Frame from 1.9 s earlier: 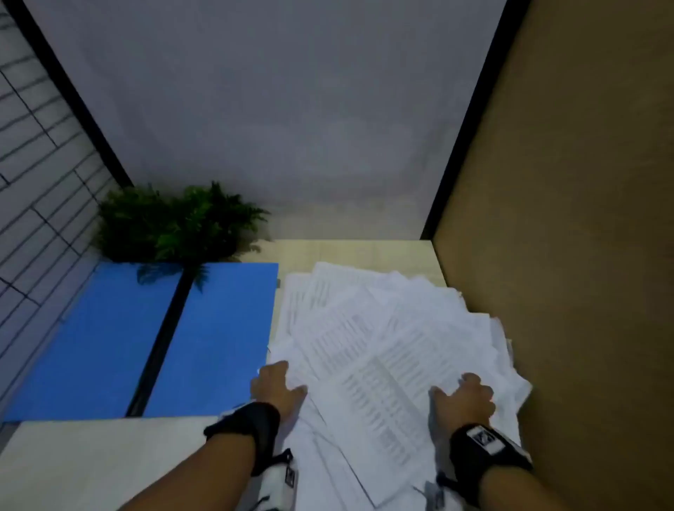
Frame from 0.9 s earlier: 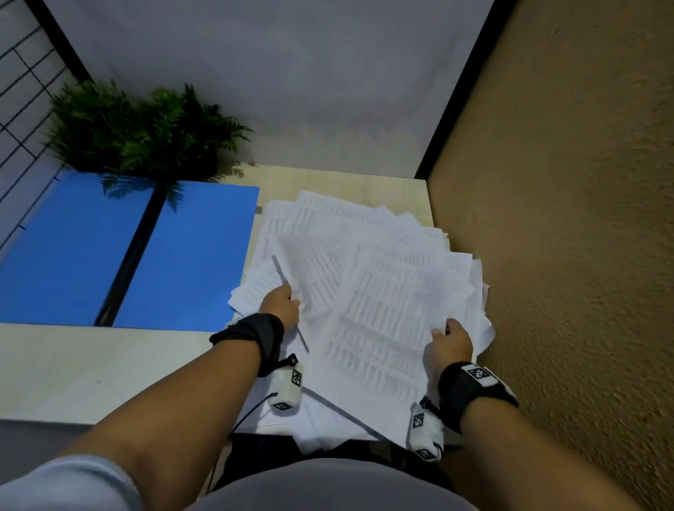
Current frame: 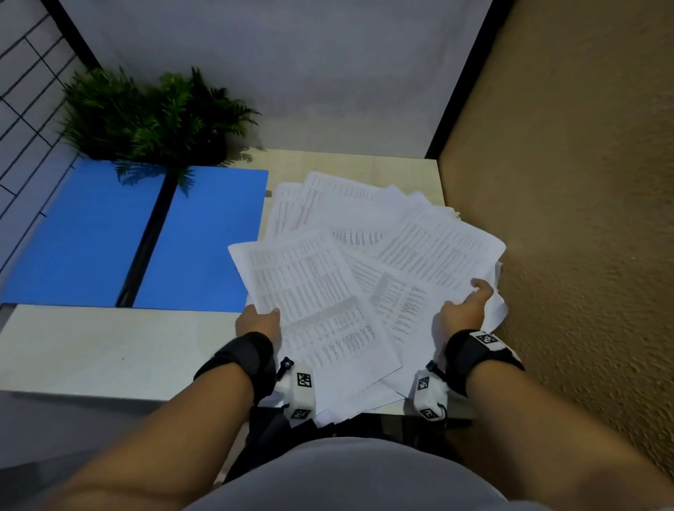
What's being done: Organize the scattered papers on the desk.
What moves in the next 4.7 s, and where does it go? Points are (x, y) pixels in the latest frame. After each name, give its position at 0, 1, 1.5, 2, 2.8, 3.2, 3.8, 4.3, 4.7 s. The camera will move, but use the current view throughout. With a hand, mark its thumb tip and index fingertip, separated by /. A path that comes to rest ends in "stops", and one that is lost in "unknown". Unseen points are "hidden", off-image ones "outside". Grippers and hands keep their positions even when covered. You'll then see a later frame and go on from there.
stack of white printed papers: (348, 311) (344, 312) (354, 309) (368, 320) (368, 311) (380, 289) (390, 288) (401, 290) (394, 294)
left hand: (275, 309)/(267, 309) (284, 294)/(280, 259) (303, 283)/(298, 277) (335, 292)/(336, 302) (274, 284)/(263, 284) (305, 279)/(298, 260) (341, 254)/(316, 240) (352, 256)/(327, 247) (323, 309)/(323, 314)
right hand: (455, 303)/(471, 282) (421, 291)/(421, 292) (415, 318)/(415, 314) (391, 314)/(399, 298) (405, 313)/(411, 303) (422, 282)/(430, 277) (423, 297)/(420, 289) (434, 309)/(444, 290) (444, 289)/(455, 295)

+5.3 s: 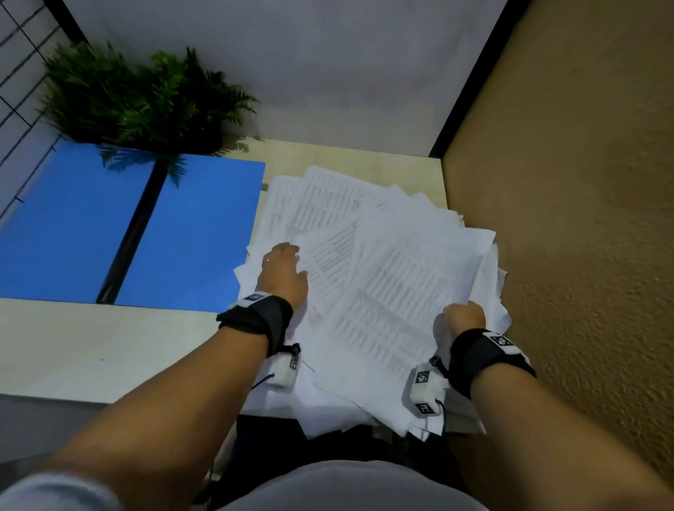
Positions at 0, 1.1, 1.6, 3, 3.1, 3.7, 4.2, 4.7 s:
stack of white printed papers: (381, 303) (383, 314) (347, 315) (333, 314) (333, 312) (343, 310) (355, 293) (331, 310)
left hand: (301, 268)/(293, 246) (306, 310)/(297, 307) (301, 311)/(295, 309) (293, 321)/(281, 309) (285, 325)/(280, 314) (281, 317)/(279, 302) (291, 319)/(278, 309) (291, 326)/(283, 305)
right hand: (452, 309)/(453, 308) (434, 308)/(438, 302) (406, 285)/(421, 286) (392, 300)/(411, 300) (432, 302)/(467, 295) (422, 324)/(438, 311) (454, 252)/(461, 232) (387, 310)/(403, 296)

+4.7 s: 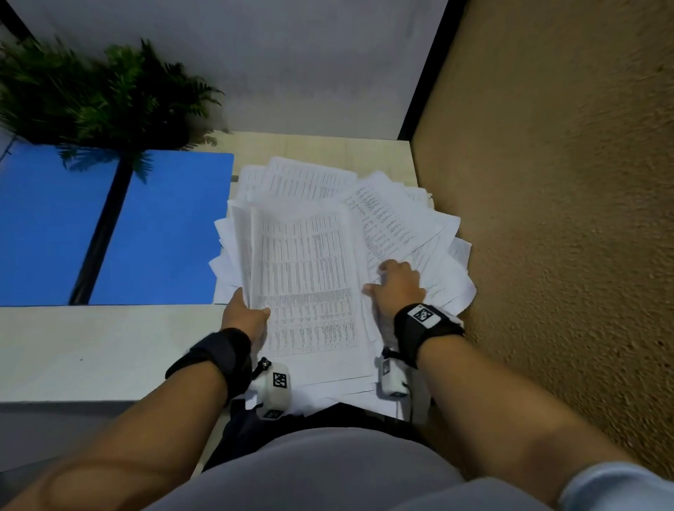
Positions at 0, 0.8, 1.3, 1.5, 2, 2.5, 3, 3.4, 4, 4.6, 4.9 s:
stack of white printed papers: (309, 293) (291, 272) (302, 278) (307, 277) (305, 283) (308, 285) (299, 289) (314, 289) (299, 291) (312, 289) (311, 295)
left hand: (270, 311)/(261, 292) (247, 297)/(244, 282) (253, 297)/(250, 282) (253, 298)/(250, 283) (258, 300)/(254, 287) (273, 308)/(263, 285) (261, 311)/(264, 283) (255, 275)/(248, 275) (252, 295)/(239, 280) (250, 303)/(245, 288) (271, 311)/(259, 290)
right hand: (362, 288)/(377, 274) (381, 222)/(395, 191) (431, 278)/(451, 283) (426, 263)/(435, 263) (382, 247)/(389, 256) (451, 140)/(451, 143) (477, 120)/(492, 109) (348, 241)/(372, 225) (363, 258)/(376, 248) (408, 274)/(408, 264) (470, 170)/(476, 164)

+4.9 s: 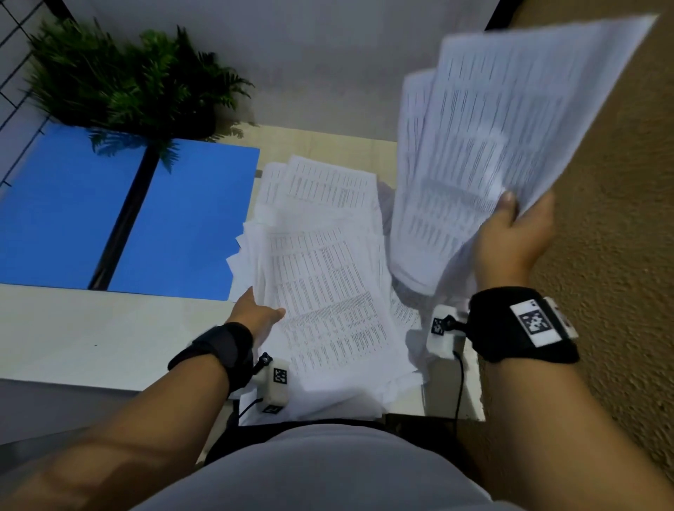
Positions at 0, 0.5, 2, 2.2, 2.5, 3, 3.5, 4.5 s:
stack of white printed papers: (329, 303) (325, 305) (339, 252) (346, 257) (348, 255) (344, 262) (321, 269) (388, 276)
left hand: (286, 314)/(274, 290) (298, 289)/(269, 281) (281, 237)/(267, 225) (289, 242)/(278, 225) (283, 231)/(271, 219) (280, 227)/(281, 230) (267, 260)/(261, 255) (256, 289)/(256, 268)
right hand: (512, 191)/(518, 184) (376, 297)/(382, 272) (413, 285)/(414, 283) (425, 283)/(426, 278) (419, 287)/(417, 278) (427, 286)/(423, 284) (403, 298)/(411, 293) (430, 305)/(436, 296)

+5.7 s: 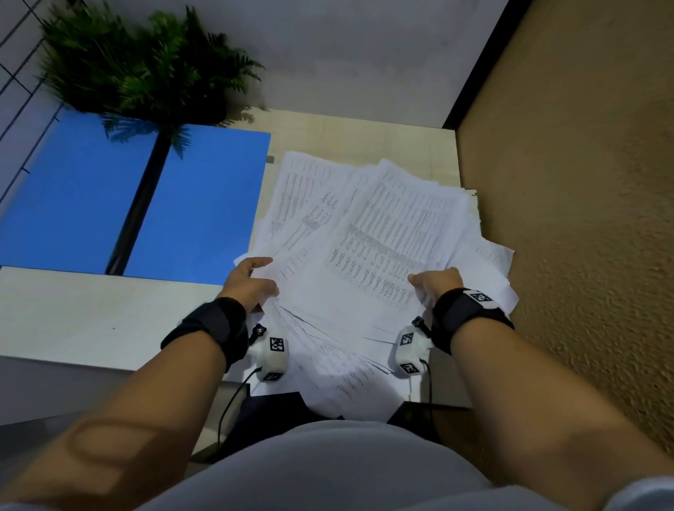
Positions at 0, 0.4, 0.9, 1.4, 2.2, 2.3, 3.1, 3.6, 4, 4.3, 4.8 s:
stack of white printed papers: (371, 263) (362, 262) (351, 286) (344, 281) (357, 280) (351, 280) (337, 285) (341, 292) (345, 287) (334, 287) (372, 261)
left hand: (276, 291)/(274, 265) (270, 286)/(267, 278) (269, 262)/(276, 255) (258, 267)/(267, 271) (299, 253)/(280, 256) (301, 256)/(283, 258) (287, 301)/(276, 279) (284, 304)/(280, 288) (283, 308)/(279, 285) (289, 309)/(277, 277) (275, 246)/(303, 269)
right hand: (405, 277)/(426, 273) (411, 268)/(418, 267) (413, 284)/(421, 281) (396, 288)/(400, 272) (403, 280)/(421, 276) (393, 279)/(418, 282) (443, 293)/(465, 295) (430, 302)/(441, 299) (488, 272)/(491, 274) (581, 215)/(581, 199) (470, 256)/(479, 243)

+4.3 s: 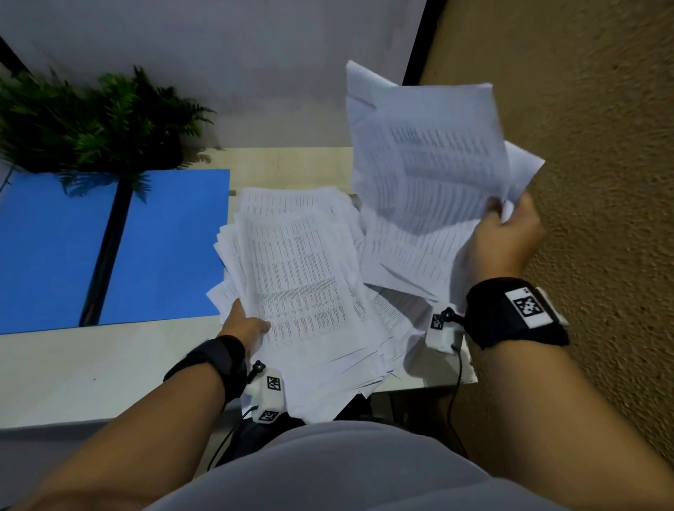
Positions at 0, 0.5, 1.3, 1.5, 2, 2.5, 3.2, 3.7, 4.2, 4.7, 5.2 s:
stack of white printed papers: (311, 295) (341, 266) (330, 300) (328, 299) (336, 302) (326, 299) (322, 297) (323, 292) (308, 304) (319, 301) (324, 301)
left hand: (272, 327)/(256, 299) (250, 267)/(279, 285) (288, 319)/(272, 312) (287, 316)/(272, 308) (262, 304)/(257, 312) (258, 304)/(258, 314) (264, 304)/(275, 305) (255, 309)/(258, 299) (284, 316)/(254, 289) (264, 311)/(250, 298) (270, 314)/(262, 299)
right hand: (495, 197)/(494, 184) (423, 247)/(429, 235) (381, 271)/(386, 269) (354, 291)/(367, 275) (386, 268)/(385, 263) (358, 274)/(360, 253) (352, 274)/(377, 262) (375, 271)/(377, 264) (352, 293)/(344, 280) (420, 293)/(431, 293) (425, 272)/(427, 268)

